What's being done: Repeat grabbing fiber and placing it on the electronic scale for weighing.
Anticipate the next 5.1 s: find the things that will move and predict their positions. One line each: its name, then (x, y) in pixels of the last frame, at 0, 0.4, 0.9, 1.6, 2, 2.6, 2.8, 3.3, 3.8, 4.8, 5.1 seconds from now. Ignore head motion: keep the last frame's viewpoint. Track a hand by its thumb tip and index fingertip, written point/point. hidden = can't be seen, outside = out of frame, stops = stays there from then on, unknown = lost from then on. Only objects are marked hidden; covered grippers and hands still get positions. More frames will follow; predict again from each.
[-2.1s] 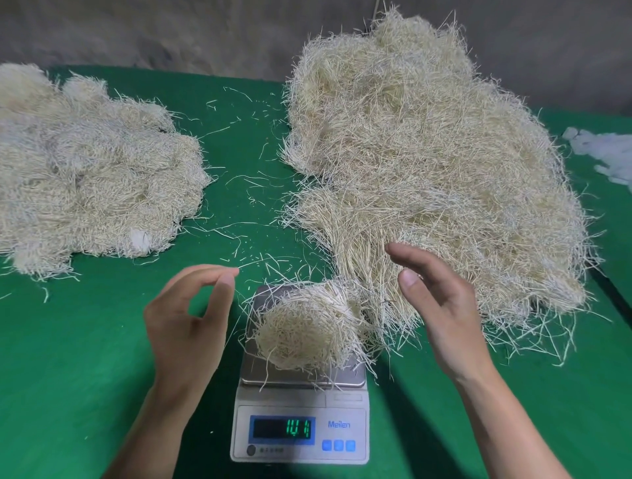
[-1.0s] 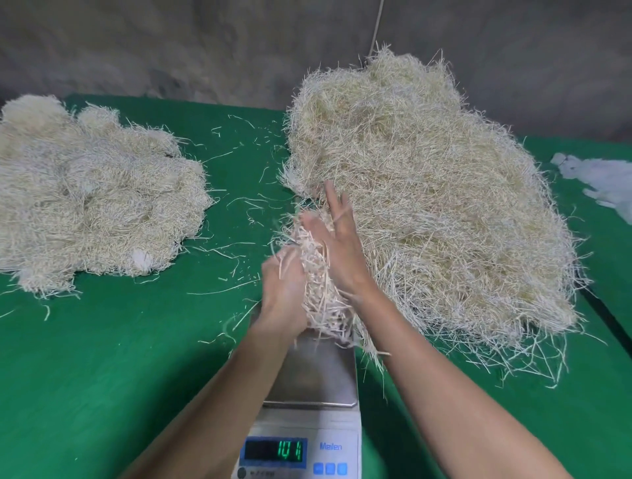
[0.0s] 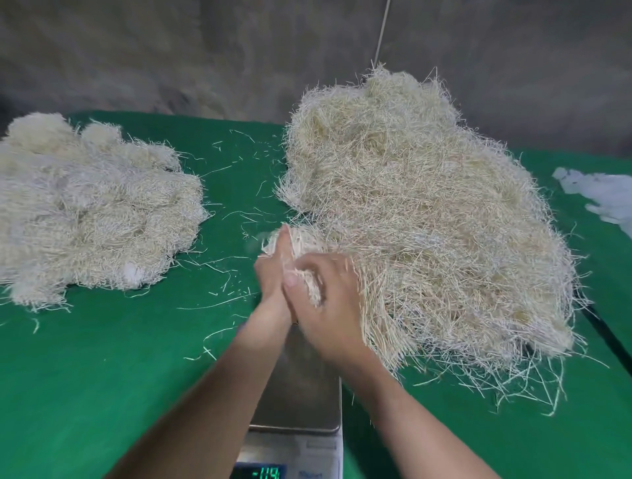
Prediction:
pale fiber ball: (302, 265) (334, 288) (323, 275) (331, 273) (333, 242) (338, 258) (348, 269) (341, 273) (348, 248) (351, 255) (340, 244)
left hand: (289, 229)/(299, 250) (309, 242)/(327, 268) (308, 227)/(323, 241) (313, 230)/(332, 239) (310, 196)/(319, 212) (330, 228)/(339, 238) (330, 231)/(335, 239) (337, 219)/(334, 230) (328, 205)/(339, 226) (307, 195)/(323, 210) (320, 212)/(322, 234)
right hand: (294, 271)/(299, 264) (342, 229)/(339, 264) (310, 242)/(312, 227) (323, 212)/(330, 175) (344, 194)/(355, 195) (337, 212)/(340, 240) (349, 211)/(350, 240) (366, 202)/(363, 192) (364, 222)/(353, 241) (378, 212)/(371, 223) (339, 240)/(344, 241)

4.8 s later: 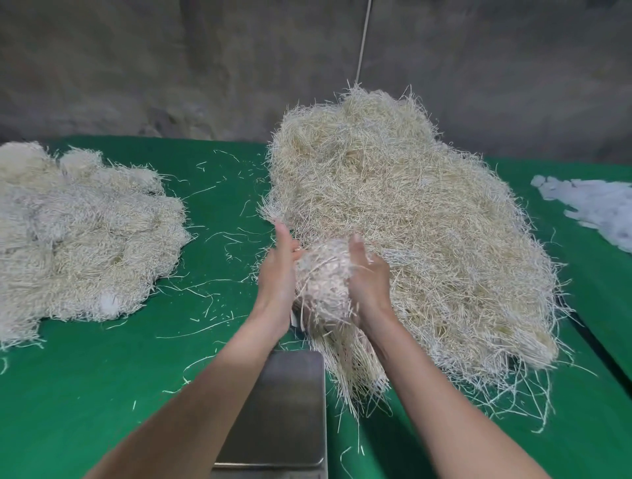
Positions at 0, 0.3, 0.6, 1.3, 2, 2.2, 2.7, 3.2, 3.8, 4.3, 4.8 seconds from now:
pale fiber ball: (325, 281) (314, 270) (309, 268) (327, 280) (324, 297) (325, 294) (294, 273) (307, 301) (275, 274) (198, 239) (155, 205)
left hand: (278, 223)/(299, 235) (295, 237)/(300, 258) (296, 231)/(306, 261) (296, 230)/(311, 243) (307, 281)/(311, 283) (308, 246)/(314, 270) (285, 242)/(300, 269) (304, 247)/(284, 276) (287, 267)/(298, 287) (198, 252)/(190, 242) unknown
right hand: (352, 235)/(349, 245) (314, 265)/(321, 265) (308, 262)/(310, 274) (352, 225)/(341, 225) (340, 263)/(329, 283) (353, 242)/(347, 227) (307, 264)/(304, 279) (321, 244)/(315, 234) (289, 258)/(310, 258) (231, 224)/(235, 223) unknown

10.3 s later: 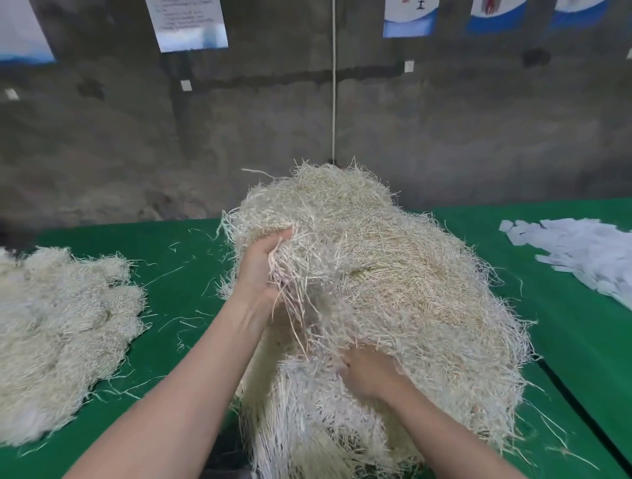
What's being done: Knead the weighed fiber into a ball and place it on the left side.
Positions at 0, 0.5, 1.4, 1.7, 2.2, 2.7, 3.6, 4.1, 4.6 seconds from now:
pale fiber clump: (291, 252) (293, 246) (280, 233) (295, 241) (324, 300) (331, 313) (283, 246) (248, 341) (201, 412)
left hand: (295, 232)/(298, 229) (294, 226)/(279, 223) (295, 220)/(298, 216) (318, 256)/(323, 235) (319, 298)/(319, 299) (348, 321)/(340, 285) (291, 248)/(297, 249) (271, 352)/(261, 333) (199, 387)/(215, 394)
right hand: (338, 363)/(338, 349) (311, 305)/(326, 225) (337, 328)/(335, 246) (308, 325)/(305, 324) (351, 311)/(348, 301) (359, 329)/(359, 310) (313, 243)/(349, 190) unknown

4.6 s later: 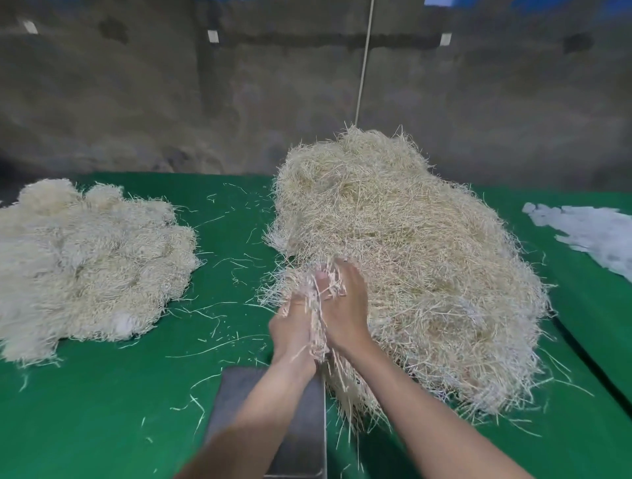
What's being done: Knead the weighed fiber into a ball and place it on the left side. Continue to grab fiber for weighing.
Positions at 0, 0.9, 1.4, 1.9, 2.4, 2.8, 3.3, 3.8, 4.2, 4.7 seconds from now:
pale fiber clump: (316, 304) (253, 389) (272, 390) (277, 399) stops
left hand: (299, 293)/(306, 303) (220, 359)/(223, 363) (235, 369)/(246, 352) (227, 375)/(231, 372) (204, 345)/(208, 334) (210, 336)/(216, 327) (215, 333)/(220, 325) (216, 332)/(222, 323) (219, 331)/(225, 323) (345, 282)/(351, 278)
right hand: (325, 284)/(332, 265) (238, 430)/(261, 351) (274, 405)/(286, 360) (281, 412)/(287, 358) (345, 327)/(326, 311) (333, 321)/(317, 314) (329, 319)/(316, 314) (328, 321)/(315, 316) (327, 324)/(316, 318) (447, 313)/(457, 278)

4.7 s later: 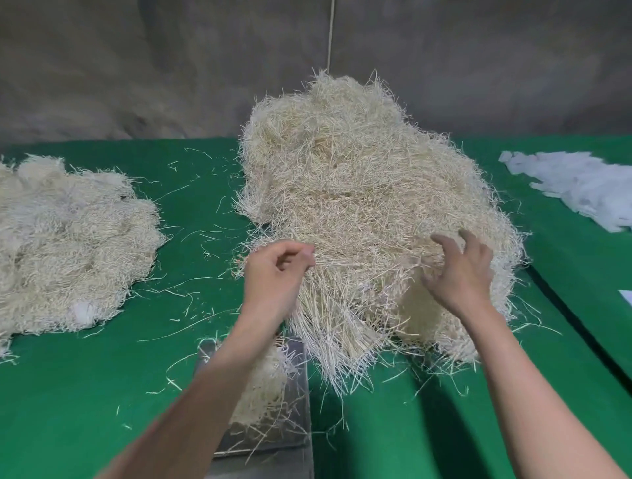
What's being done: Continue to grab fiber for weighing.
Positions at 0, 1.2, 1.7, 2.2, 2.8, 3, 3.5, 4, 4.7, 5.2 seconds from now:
small tuft of pale fiber strands: hidden (359, 181) (335, 190) (345, 186) (335, 190) (322, 184) (313, 169) (342, 153) (348, 185) (335, 166)
left hand: (311, 250)/(316, 246) (370, 166)/(349, 172) (338, 159)/(295, 170) (350, 144)/(343, 165) (337, 156)/(323, 164) (314, 149)/(309, 156) (319, 123)/(311, 134) (363, 90)/(363, 98) (363, 141)/(362, 149) (329, 116)/(325, 117)
right hand: (423, 272)/(433, 234) (375, 248)/(364, 223) (399, 257)/(388, 238) (381, 253)/(373, 229) (391, 273)/(384, 232) (396, 278)/(386, 236) (401, 290)/(386, 241) (329, 244)/(325, 228) (367, 228)/(370, 216) (376, 243)/(384, 195)

